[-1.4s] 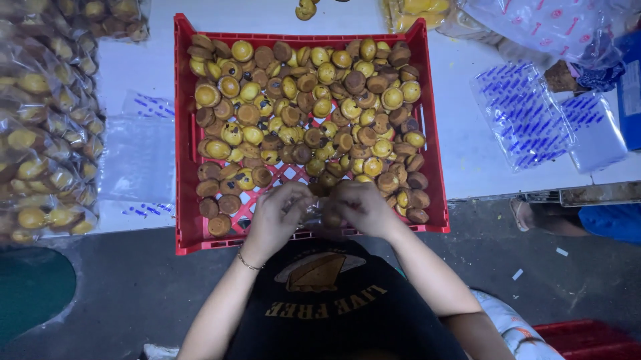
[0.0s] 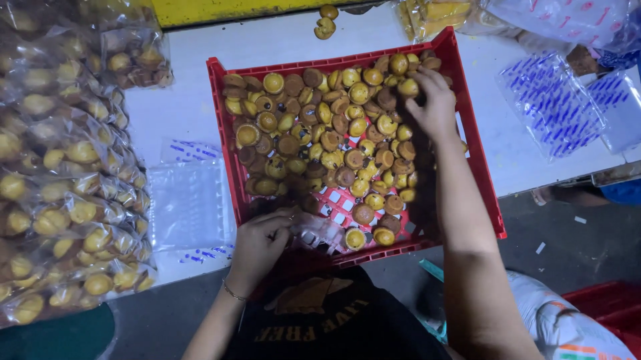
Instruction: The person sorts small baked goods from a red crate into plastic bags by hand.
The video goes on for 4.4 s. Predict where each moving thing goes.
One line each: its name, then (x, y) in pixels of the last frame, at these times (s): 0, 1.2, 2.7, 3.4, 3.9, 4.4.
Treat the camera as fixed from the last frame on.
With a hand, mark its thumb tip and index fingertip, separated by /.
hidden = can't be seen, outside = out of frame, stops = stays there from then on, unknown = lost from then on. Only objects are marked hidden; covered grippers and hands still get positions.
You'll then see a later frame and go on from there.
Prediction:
clear plastic bag: (316, 232) (356, 234) (374, 230) (378, 225) (385, 227) (341, 215)
handful of small round cakes: (413, 82) (411, 80) (372, 220) (376, 219) (382, 221) (337, 214)
left hand: (287, 226)/(299, 222) (328, 233)/(350, 227) (363, 245)/(379, 207) (370, 235)/(383, 196) (374, 241)/(394, 201) (334, 220)/(355, 196)
right hand: (408, 100)/(411, 77) (400, 98)/(417, 70) (370, 231)/(366, 226) (398, 207)/(396, 206) (424, 184)/(426, 171) (356, 222)/(356, 210)

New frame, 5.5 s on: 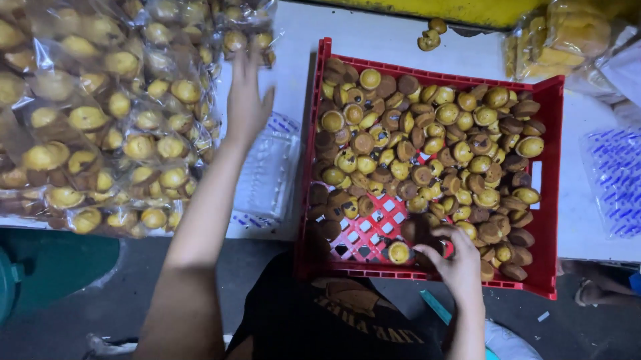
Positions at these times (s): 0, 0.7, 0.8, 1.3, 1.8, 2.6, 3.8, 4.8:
clear plastic bag: hidden (412, 255) (435, 260) (457, 307) (425, 267) (377, 246) (395, 249) (471, 253)
handful of small round cakes: hidden hidden hidden hidden (515, 245) (464, 231) (396, 244) (474, 259)
left hand: (265, 87)/(250, 52) (405, 255)/(398, 244) (426, 262)/(436, 239) (452, 289)/(446, 296) (384, 251)/(405, 247) (349, 221)/(372, 218) (398, 252)/(418, 228) (446, 264)/(469, 223)
right hand: (418, 249)/(429, 235) (421, 253)/(423, 239) (440, 250)/(440, 244) (464, 276)/(456, 271) (501, 251)/(508, 235) (441, 239)/(468, 225) (402, 250)/(406, 240) (520, 210)/(528, 206)

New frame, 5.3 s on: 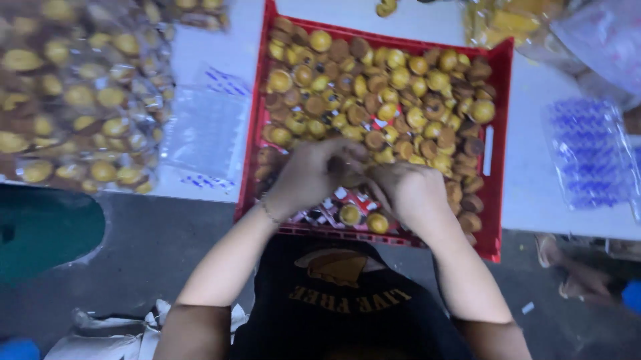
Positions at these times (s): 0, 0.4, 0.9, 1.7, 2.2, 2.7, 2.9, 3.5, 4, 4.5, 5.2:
clear plastic bag: (347, 172) (268, 54) (195, 21) stops
clear plastic bag: hidden hidden hidden (206, 140) (379, 215) (365, 209) (361, 204) (333, 187) (324, 195) (336, 195) (359, 184)
handful of small round cakes: (343, 170) (267, 58) (193, 21) stops
handful of small round cakes: hidden hidden hidden hidden hidden hidden hidden (426, 170) (441, 142) (453, 144) (361, 176)
left hand: (351, 166)/(366, 158) (235, 51)/(242, 49) (213, 61)/(198, 33) (202, 148)/(202, 150) (378, 205)/(383, 204) (331, 201)/(345, 194) (323, 200)/(339, 194) (296, 179)/(316, 178) (300, 177)/(319, 180) (321, 180)/(342, 178) (353, 188)/(379, 168)
right hand: (366, 185)/(373, 170) (370, 159)/(366, 148) (350, 184)/(349, 175) (347, 203)/(343, 187) (390, 211)/(389, 208) (441, 181)/(435, 171) (455, 166)/(466, 152) (404, 188)/(420, 166) (420, 146)/(455, 130) (432, 146)/(474, 135) (353, 195)/(351, 175)

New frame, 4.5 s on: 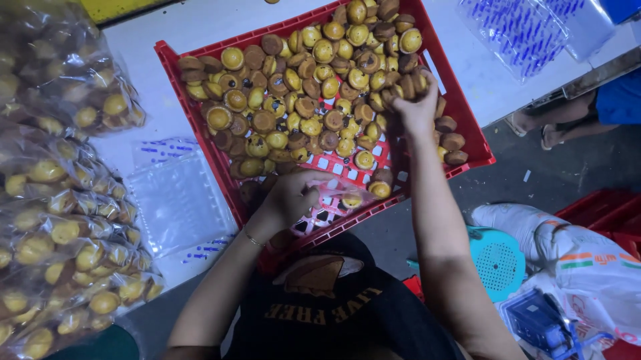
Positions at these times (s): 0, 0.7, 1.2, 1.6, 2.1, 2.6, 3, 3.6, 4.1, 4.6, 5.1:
clear plastic bag: (335, 193) (346, 169) (391, 173) (390, 174) (373, 164) (309, 166) (262, 146) (118, 129) stops
clear plastic bag: hidden hidden hidden hidden hidden hidden hidden hidden (309, 196) (401, 173) (347, 191)
handful of small round cakes: (406, 88) (343, 162) (391, 172) (390, 172) (373, 166) (303, 165) (259, 148) (115, 132) stops
left hand: (315, 188)/(332, 175) (346, 177)/(356, 146) (382, 193)/(382, 152) (387, 188)/(388, 146) (358, 184)/(363, 137) (309, 167)/(321, 146) (222, 150)/(228, 150) (185, 180)/(173, 163) (301, 192)/(293, 194) (376, 195)/(378, 197) (316, 215)/(325, 197)
right hand: (388, 99)/(419, 70) (346, 181)/(334, 166) (416, 112)/(428, 109) (414, 143)/(408, 130) (415, 97)/(406, 88) (332, 162)/(328, 149) (320, 162)/(308, 152) (342, 174)/(333, 167) (322, 197)/(321, 175) (405, 145)/(401, 149) (384, 100)/(384, 78)

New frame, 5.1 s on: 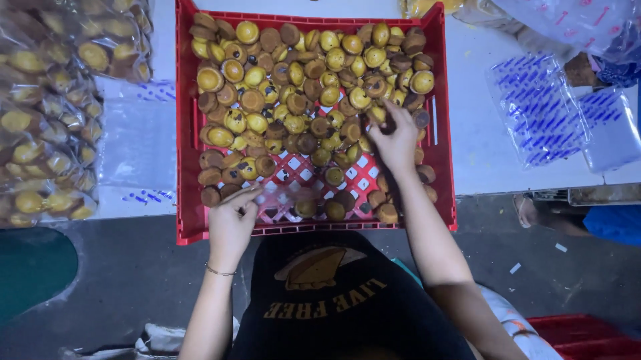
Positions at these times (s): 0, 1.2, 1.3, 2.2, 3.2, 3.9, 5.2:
clear plastic bag: (290, 197) (266, 192) (277, 190) (292, 189) (316, 183) (307, 182) (220, 157)
handful of small round cakes: (379, 116) (389, 111) (407, 109) (426, 137) (318, 173) (302, 177) (200, 156)
left hand: (250, 206)/(266, 194) (238, 178)/(260, 177) (249, 175)/(271, 172) (270, 188)/(287, 174) (300, 185)/(313, 151) (284, 195)/(309, 157) (199, 147)/(211, 141)
right hand: (371, 128)/(377, 107) (379, 123)/(403, 100) (385, 121)/(420, 100) (400, 143)/(440, 133) (316, 185)/(306, 168) (372, 145)/(375, 124) (232, 160)/(245, 162)

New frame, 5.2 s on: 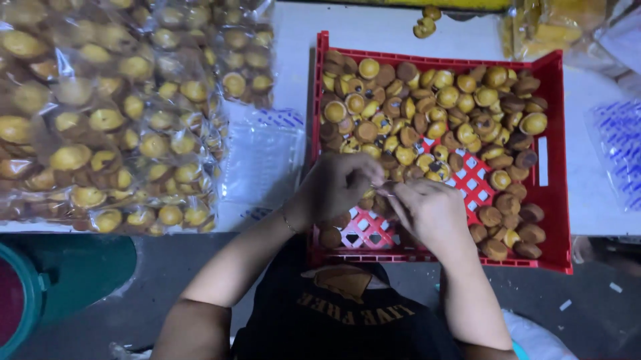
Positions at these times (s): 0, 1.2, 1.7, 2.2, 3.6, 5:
clear plastic bag: (379, 195) (248, 83) stops
clear plastic bag: hidden hidden (258, 166) (469, 266) (395, 236) (420, 226)
handful of small round cakes: (371, 195) (245, 85) stops
handful of small round cakes: hidden hidden hidden hidden (528, 201) (424, 218)
left hand: (373, 188)/(385, 183) (265, 106)/(272, 99) (256, 173)/(259, 170) (467, 247)/(464, 249) (367, 218)/(389, 218) (426, 218)/(439, 201)
right hand: (388, 198)/(398, 200) (482, 228)/(479, 220) (446, 229)/(439, 219) (476, 237)/(469, 238) (514, 201)/(537, 189) (423, 230)/(420, 205)

